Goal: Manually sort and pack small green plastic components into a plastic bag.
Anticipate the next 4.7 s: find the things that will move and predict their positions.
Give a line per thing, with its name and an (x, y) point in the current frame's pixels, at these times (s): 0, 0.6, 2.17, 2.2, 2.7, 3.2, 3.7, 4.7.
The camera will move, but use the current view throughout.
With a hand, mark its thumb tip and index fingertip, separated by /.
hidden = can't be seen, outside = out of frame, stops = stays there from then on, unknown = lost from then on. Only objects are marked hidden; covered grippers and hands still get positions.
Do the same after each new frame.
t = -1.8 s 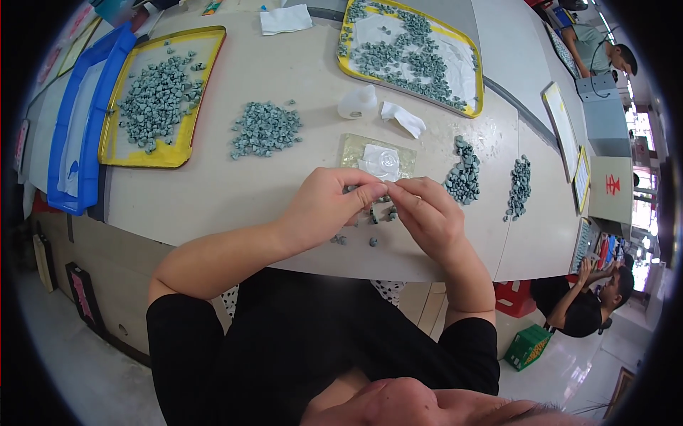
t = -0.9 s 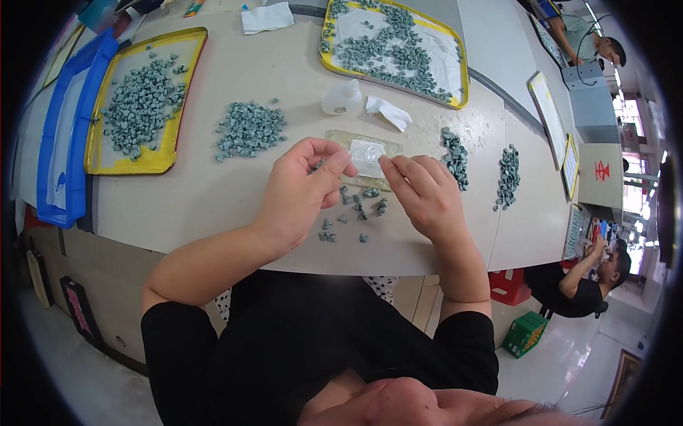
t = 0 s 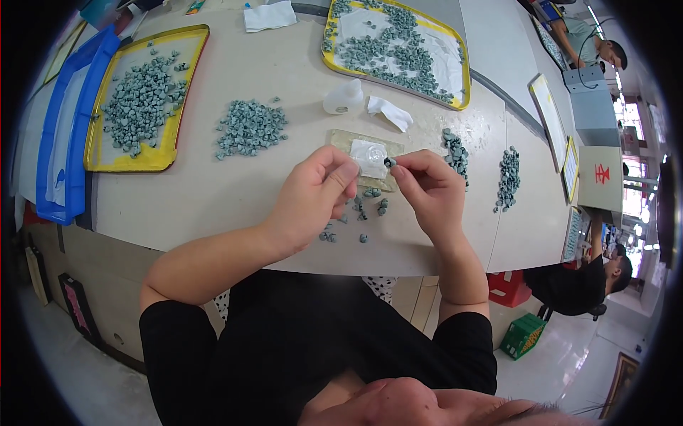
small translucent squeeze bottle: (343, 98) (343, 98) (343, 98) (343, 98) (343, 98) (343, 98) (343, 98) (358, 123)
small green plastic part: (390, 163) (381, 176) (365, 196) (365, 196) (376, 201) hidden hidden hidden
left hand: (351, 161)/(353, 172) (362, 163)/(363, 193) (357, 182)/(354, 201) (358, 183)/(354, 201) (373, 193)/(363, 201) (383, 200)/(363, 208) (422, 158)/(401, 123) (471, 221)/(494, 203)
right hand: (395, 170)/(393, 161) (388, 178)/(387, 182) (365, 202)/(367, 196) (364, 203)/(366, 195) (376, 202)/(382, 199) (426, 179)/(430, 173) (502, 215)/(510, 211) (534, 259)/(542, 260)

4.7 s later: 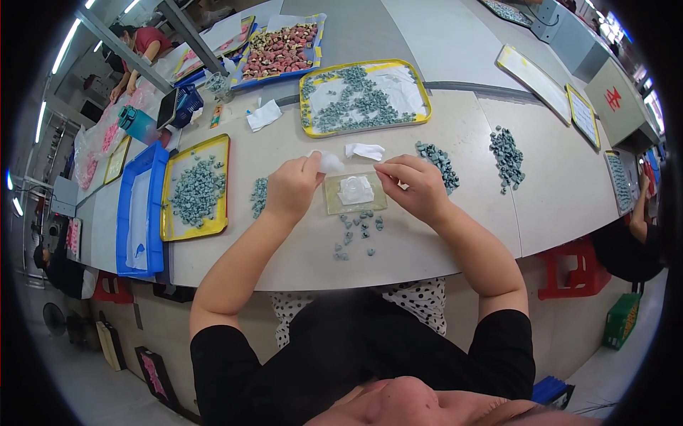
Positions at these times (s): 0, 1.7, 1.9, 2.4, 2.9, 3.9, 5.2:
small translucent squeeze bottle: (327, 163) (321, 154) (323, 162) (302, 146) stops
handful of small green plastic parts: hidden hidden hidden hidden (278, 190) hidden (265, 186)
small green plastic part: hidden hidden hidden (399, 187) (353, 181) (326, 168) (300, 172)
left hand: (320, 173)/(318, 155) (314, 169)/(317, 165) (308, 171)/(305, 162) (298, 157)/(284, 150) (278, 172)/(286, 173) (271, 172)/(279, 171) (273, 178)/(278, 175)

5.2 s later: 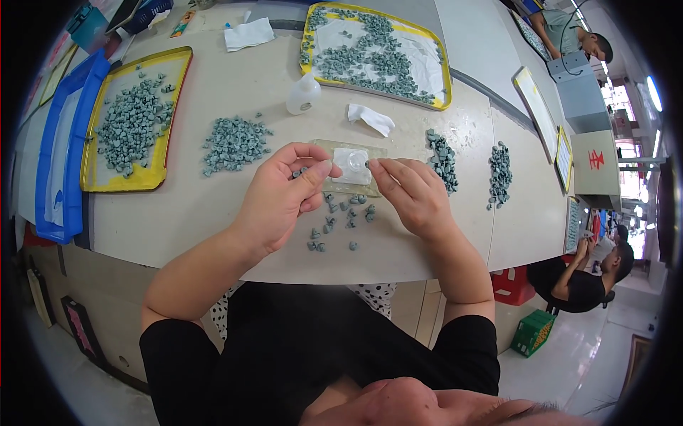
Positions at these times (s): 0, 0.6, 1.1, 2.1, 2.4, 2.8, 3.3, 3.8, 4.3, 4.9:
handful of small green plastic parts: (299, 173) hidden hidden hidden hidden (307, 198) (318, 196) hidden hidden hidden
small green plastic part: (368, 164) (363, 165) (363, 164) (344, 181) (338, 186) (338, 188) (349, 188) (343, 189) hidden hidden
left hand: (325, 163)/(329, 157) (315, 158)/(318, 175) (316, 163)/(319, 175) (334, 170)/(328, 197) (332, 171)/(330, 195) (329, 182)/(330, 191) (342, 183)/(341, 189) (335, 175)/(334, 203) (334, 180)/(324, 213) (327, 175)/(337, 174)
right hand: (385, 184)/(375, 162) (381, 185)/(370, 163) (378, 176)/(370, 159) (354, 188)/(351, 178) (349, 192)/(346, 184) (343, 196)/(339, 183) (354, 194)/(352, 182) (351, 194)/(349, 181) (404, 158)/(401, 145) (415, 155)/(413, 144)

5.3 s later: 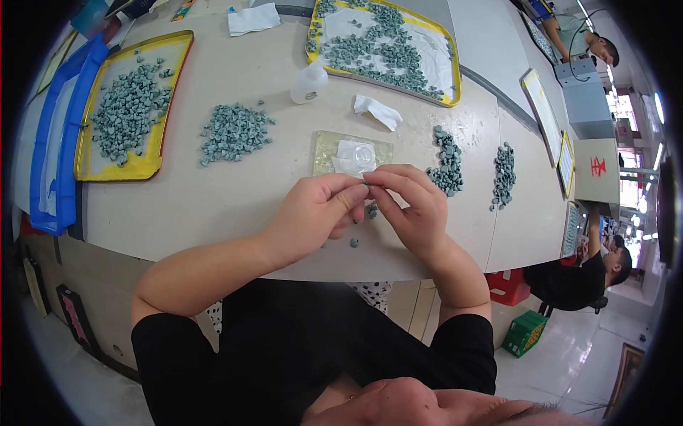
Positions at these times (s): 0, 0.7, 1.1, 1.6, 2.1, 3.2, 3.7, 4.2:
handful of small green plastic parts: hidden (334, 195) (314, 185) (288, 173) hidden hidden hidden hidden
small green plastic part: (366, 183) (365, 187) (375, 164) (360, 160) (372, 167) (336, 188) (344, 195) (355, 193)
left hand: (360, 189)/(371, 201) (361, 189)/(362, 184) (344, 173)/(360, 174) (318, 157)/(330, 147) (331, 165)/(334, 173) (330, 172)/(327, 194) (341, 186)/(325, 193) (340, 188)/(339, 201)
right hand: (375, 188)/(371, 174) (378, 193)/(377, 184) (387, 180)/(385, 167) (373, 178)/(368, 163) (376, 174)/(377, 171) (347, 196)/(343, 190) (350, 199)/(349, 194) (358, 196)/(363, 192)

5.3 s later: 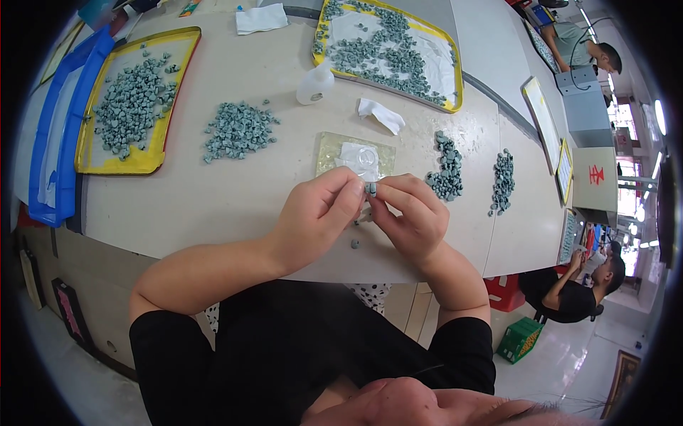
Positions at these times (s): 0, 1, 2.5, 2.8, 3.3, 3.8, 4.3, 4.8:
handful of small green plastic parts: hidden (336, 183) (319, 183) (320, 195) hidden hidden hidden hidden
small green plastic part: hidden (425, 176) (393, 168) (364, 194) (378, 167) (366, 162) (369, 173) (354, 183)
left hand: (357, 186)/(357, 206) (343, 190)/(350, 177) (349, 176)/(350, 170) (354, 196)/(356, 192) (345, 174)/(338, 199) (335, 167)/(340, 190) (340, 171)/(342, 198) (340, 172)/(345, 203)
right hand: (373, 195)/(377, 186) (428, 182)/(428, 168) (394, 173)/(397, 160) (364, 201)/(370, 189) (388, 183)/(385, 167) (379, 177)/(374, 165) (372, 183)/(373, 178) (361, 192)/(362, 185)

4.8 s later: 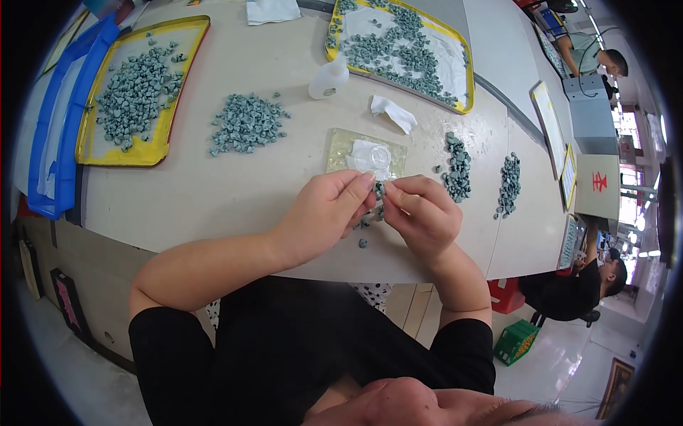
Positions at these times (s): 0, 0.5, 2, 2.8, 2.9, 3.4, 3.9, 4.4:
handful of small green plastic parts: hidden hidden hidden hidden hidden hidden (363, 204) (345, 194)
small green plastic part: hidden hidden hidden (436, 195) (439, 189) (418, 182) (401, 197) (402, 168)
left hand: (367, 175)/(370, 208) (375, 182)/(370, 198) (375, 184)/(371, 200) (393, 209)/(377, 229) (386, 203)/(379, 219) (386, 192)/(396, 195) (390, 201)/(397, 201) (376, 184)/(378, 183)
right hand: (386, 196)/(389, 190) (386, 196)/(391, 192) (388, 197)/(390, 190) (444, 175)/(445, 166) (438, 193)/(439, 180) (425, 188)/(421, 173) (410, 201)/(412, 192) (412, 186)/(411, 172)

